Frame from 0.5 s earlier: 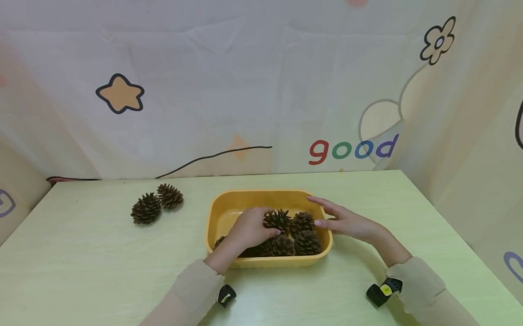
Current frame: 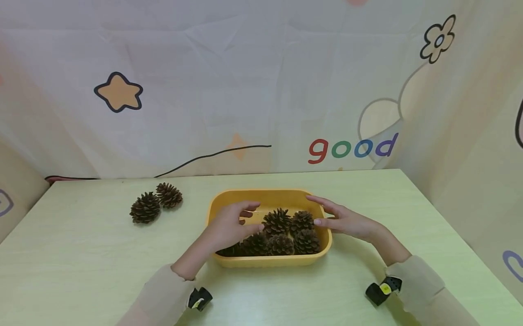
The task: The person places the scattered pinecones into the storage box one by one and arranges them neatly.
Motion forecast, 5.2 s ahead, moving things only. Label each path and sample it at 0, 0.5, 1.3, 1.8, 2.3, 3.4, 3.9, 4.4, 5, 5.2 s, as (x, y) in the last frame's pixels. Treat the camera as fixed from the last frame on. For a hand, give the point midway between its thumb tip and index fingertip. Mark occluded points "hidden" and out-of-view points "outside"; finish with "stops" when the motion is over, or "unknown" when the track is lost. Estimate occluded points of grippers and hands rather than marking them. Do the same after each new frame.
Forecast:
brown pinecone: (145, 208) (145, 208) (145, 208) (145, 208) (145, 208) (146, 208) (142, 208) (144, 208) (182, 206) (199, 206)
left hand: (265, 211) (241, 204) (199, 200) (178, 197) (165, 193) (161, 197) (158, 198) (159, 196) (193, 196) (209, 198)

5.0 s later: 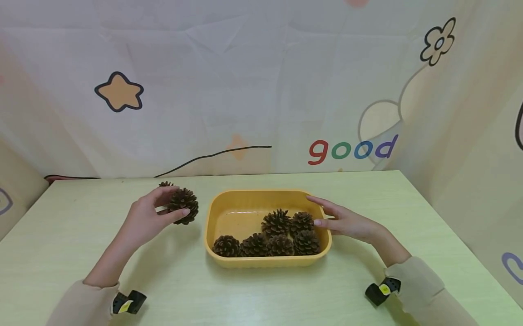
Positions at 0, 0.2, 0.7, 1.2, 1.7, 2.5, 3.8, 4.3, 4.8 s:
brown pinecone: (182, 206) (200, 206) (226, 207) (241, 211) (246, 213) (249, 219) (251, 223) stops
left hand: (192, 196) (209, 198) (233, 199) (248, 203) (254, 206) (257, 213) (254, 208) (232, 198) (195, 190)

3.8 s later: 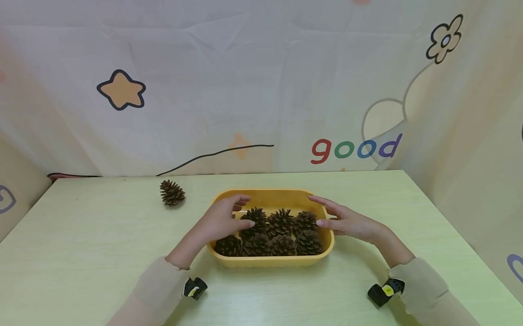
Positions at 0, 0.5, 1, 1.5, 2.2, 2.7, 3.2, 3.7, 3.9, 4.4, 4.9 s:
brown pinecone: (172, 193) (172, 193) (172, 193) (172, 193) (172, 193) (174, 194) (171, 194) (172, 194) (174, 194) (184, 202) (200, 206)
left hand: (256, 207) (234, 197) (197, 189) (174, 184) (174, 182) (181, 185) (179, 186) (178, 186) (180, 186) (189, 191) (203, 196)

